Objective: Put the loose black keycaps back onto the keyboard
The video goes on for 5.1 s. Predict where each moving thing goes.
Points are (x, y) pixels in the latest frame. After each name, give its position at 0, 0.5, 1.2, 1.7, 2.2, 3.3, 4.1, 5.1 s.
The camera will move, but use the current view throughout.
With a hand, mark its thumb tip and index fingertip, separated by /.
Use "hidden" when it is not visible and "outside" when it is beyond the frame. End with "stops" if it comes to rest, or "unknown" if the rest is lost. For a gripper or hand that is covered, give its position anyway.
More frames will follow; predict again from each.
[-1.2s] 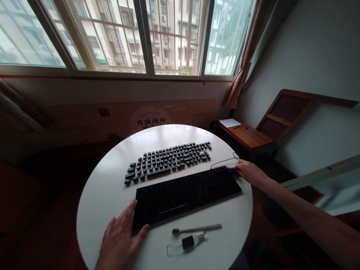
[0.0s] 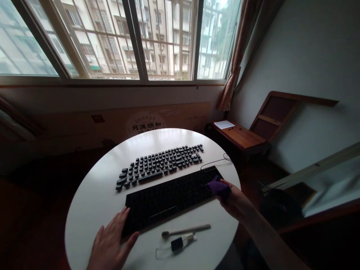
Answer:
purple cleaning cloth: (219, 188) (208, 208) (199, 217) stops
black keycap: hidden hidden hidden (139, 161) (137, 163) (129, 200) (128, 198) (129, 202)
left hand: (132, 232)/(128, 211) (106, 232)/(105, 218) (87, 198)/(95, 197) (91, 200)/(99, 201) (95, 198)/(103, 201) (115, 205)/(122, 198) (116, 201)/(124, 197) (123, 198)/(127, 198)
right hand: (221, 185)/(218, 183) (212, 205)/(210, 206) (162, 172)/(160, 174) (139, 160)/(138, 160) (139, 162)/(136, 163) (132, 199)/(127, 203) (131, 191)/(127, 194) (137, 170)/(134, 171)

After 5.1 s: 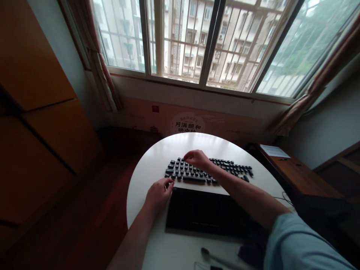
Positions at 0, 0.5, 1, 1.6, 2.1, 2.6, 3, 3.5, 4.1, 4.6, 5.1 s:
black keycap: (184, 159) (184, 191) hidden hidden hidden (184, 190) stops
black keycap: hidden hidden hidden (191, 155) (190, 163) (189, 189) stops
left hand: (172, 184)/(174, 185) (172, 184)/(174, 186) (175, 186)/(180, 186) (177, 186)/(182, 184) (182, 194)/(189, 193) (173, 189)/(178, 192) (172, 188)/(177, 192) (172, 188)/(177, 192) (170, 187)/(175, 191) (169, 187)/(174, 191) (175, 190)/(180, 193)
right hand: (186, 163)/(183, 163) (188, 191)/(182, 192) (192, 166)/(188, 165) (192, 157)/(190, 156) (192, 166)/(189, 166) (193, 192)/(187, 191) (191, 192)/(187, 193) (192, 192)/(187, 191) (192, 192)/(187, 192) (192, 191)/(187, 190) (193, 187)/(189, 188)

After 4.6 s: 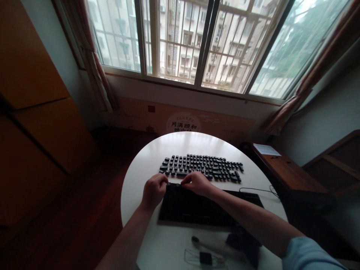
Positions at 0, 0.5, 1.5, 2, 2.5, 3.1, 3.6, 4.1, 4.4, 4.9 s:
black keycap: hidden hidden (188, 153) (184, 148) (198, 194) (191, 200) (185, 187) (185, 187) (184, 187) hidden
left hand: (162, 182)/(167, 185) (167, 185)/(172, 188) (176, 187)/(182, 183) (168, 179)/(172, 176) (192, 204)/(198, 196) (191, 205)/(190, 198) (158, 181)/(164, 178) (163, 182)/(167, 181) (178, 192)/(182, 189) (186, 199)/(187, 188)
right hand: (184, 186)/(180, 185) (186, 182)/(182, 183) (188, 155)/(188, 153) (184, 150)/(184, 150) (198, 201)/(196, 199) (191, 203)/(189, 202) (188, 189)/(187, 189) (187, 190)/(187, 189) (187, 183)/(186, 180) (193, 154)/(191, 152)

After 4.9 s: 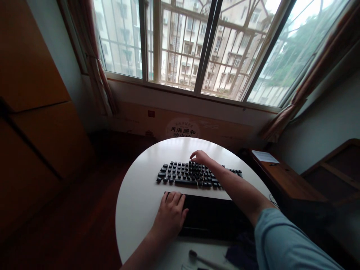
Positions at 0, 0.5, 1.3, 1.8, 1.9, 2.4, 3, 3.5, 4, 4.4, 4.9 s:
black keycap: (191, 161) (189, 159) (190, 194) (189, 195) (189, 195) (189, 195) hidden hidden hidden hidden hidden
black keycap: hidden hidden hidden hidden hidden hidden hidden (194, 162) (196, 168) (197, 196) (196, 196)
left hand: (185, 209)/(186, 197) (187, 210)/(188, 197) (183, 208)/(188, 198) (183, 207)/(188, 198) (183, 207)/(188, 198) (182, 208)/(188, 198) (191, 209)/(191, 198) (194, 213)/(191, 197) (192, 211)/(192, 198) (189, 210)/(193, 198) (188, 210)/(192, 198)
right hand: (192, 160)/(191, 159) (190, 159)/(188, 159) (193, 197)/(189, 195) (193, 197)/(187, 192) (192, 197)/(186, 191) (191, 198)/(187, 192) (200, 162)/(196, 160) (195, 162)/(193, 162) (197, 170)/(194, 169) (199, 198)/(196, 198) (199, 199)/(196, 202)

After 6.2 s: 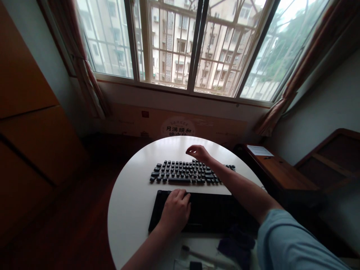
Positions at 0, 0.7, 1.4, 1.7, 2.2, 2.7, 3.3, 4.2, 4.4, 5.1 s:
black keycap: (187, 153) (193, 194) hidden hidden hidden hidden hidden hidden hidden hidden
black keycap: hidden hidden hidden (194, 160) (193, 160) (198, 185) (196, 193) hidden hidden hidden
black keycap: hidden hidden hidden hidden hidden hidden hidden (197, 161) (198, 160) (204, 186)
left hand: (188, 203)/(192, 196) (182, 202)/(187, 201) (187, 201)/(193, 194) (189, 200)/(193, 194) (190, 202)/(193, 196) (185, 197)/(188, 194) (184, 196)/(187, 196) (196, 206)/(198, 193) (199, 212)/(198, 192) (199, 216)/(193, 192)
right hand: (188, 155)/(187, 156) (196, 196)/(194, 194) (197, 180)/(192, 175) (198, 159)/(195, 158) (195, 161)/(192, 160) (200, 187)/(199, 184) (200, 196)/(197, 194) (201, 161)/(196, 160) (200, 161)/(196, 161) (207, 188)/(206, 186)

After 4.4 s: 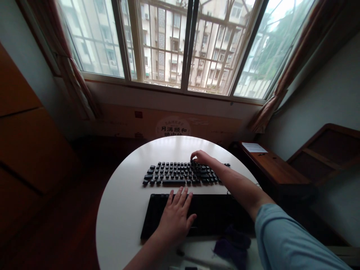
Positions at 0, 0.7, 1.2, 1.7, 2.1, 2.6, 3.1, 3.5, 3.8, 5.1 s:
black keycap: (192, 160) (198, 187) (197, 195) (196, 195) (196, 193) (197, 196) hidden hidden hidden hidden
black keycap: hidden hidden hidden hidden hidden hidden hidden (195, 160) (194, 158) (202, 194)
left hand: (194, 215)/(193, 194) (194, 218)/(188, 193) (194, 216)/(193, 196) (187, 208)/(191, 193) (187, 206)/(190, 192) (192, 209)/(197, 197) (194, 209)/(197, 196) stops
right hand: (195, 161)/(191, 161) (202, 189)/(200, 187) (202, 198)/(197, 196) (201, 198)/(197, 194) (201, 196)/(198, 191) (200, 196)/(189, 179) (201, 166)/(193, 162) (196, 160)/(194, 159) (195, 158)/(193, 157) (207, 196)/(200, 186)

